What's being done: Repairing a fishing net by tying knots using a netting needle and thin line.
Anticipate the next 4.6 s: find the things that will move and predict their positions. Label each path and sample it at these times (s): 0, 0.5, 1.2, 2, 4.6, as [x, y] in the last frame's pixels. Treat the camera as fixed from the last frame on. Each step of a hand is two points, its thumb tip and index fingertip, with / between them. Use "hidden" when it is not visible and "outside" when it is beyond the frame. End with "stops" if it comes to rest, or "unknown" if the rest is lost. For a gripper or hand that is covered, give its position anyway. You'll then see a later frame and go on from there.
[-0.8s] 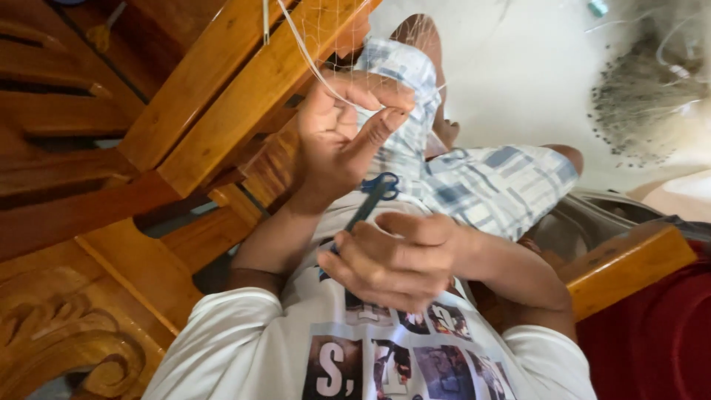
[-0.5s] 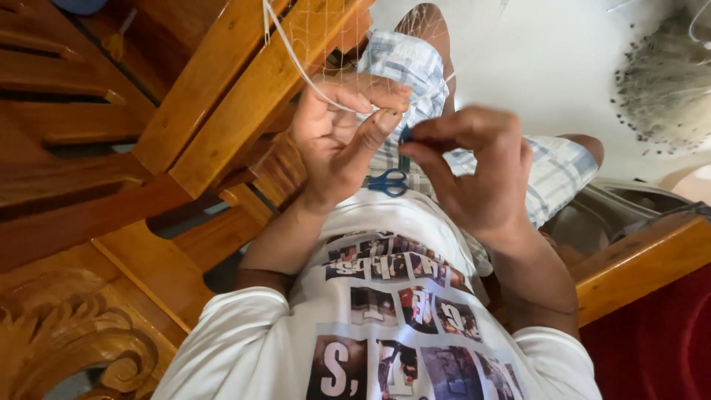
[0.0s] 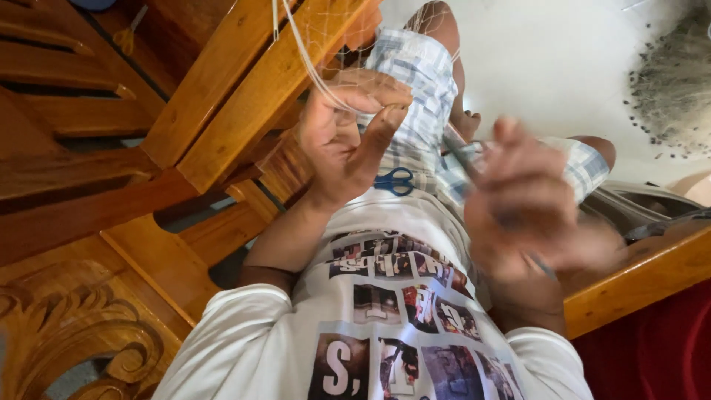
blue netting needle: [494, 200] [463, 195] [493, 143] [505, 155] [396, 154]
left hand: [398, 116]/[374, 104] [410, 116]/[389, 112] [414, 119]/[392, 108] [402, 113]/[386, 91] [388, 111]/[362, 90]
right hand: [481, 229]/[504, 227] [422, 164]/[422, 155] [442, 110]/[449, 102] [462, 103]/[468, 99] [392, 166]/[439, 117]

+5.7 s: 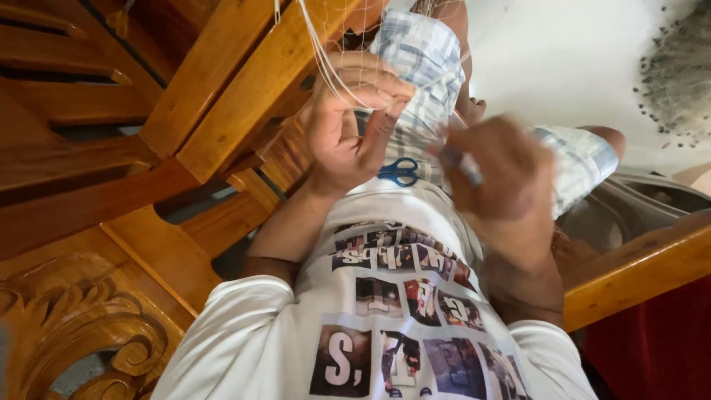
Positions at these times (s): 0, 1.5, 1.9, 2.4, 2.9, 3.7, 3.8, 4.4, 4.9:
blue netting needle: [464, 167] [515, 87] [502, 87] [517, 102] [487, 176] [406, 114] [394, 122] [446, 116] [501, 110]
fishing net with white edge cord: [342, 61] [377, 47] [371, 47] [369, 45] [374, 50] [360, 61] [362, 60] [341, 59] [313, 54]
left hand: [405, 99]/[385, 100] [407, 105]/[405, 69] [402, 103]/[400, 70] [398, 94]/[404, 76] [420, 135]/[396, 118] [370, 107]/[389, 115] [374, 111]/[396, 116] [353, 100]/[375, 112] [338, 92]/[347, 95]
right hand: [428, 148]/[446, 128] [467, 25]/[478, 25] [454, 26]/[466, 26] [452, 76]/[474, 75] [433, 189]/[440, 167] [412, 110]/[410, 105] [392, 126]/[393, 108] [433, 187]/[439, 174] [458, 125]/[463, 85]

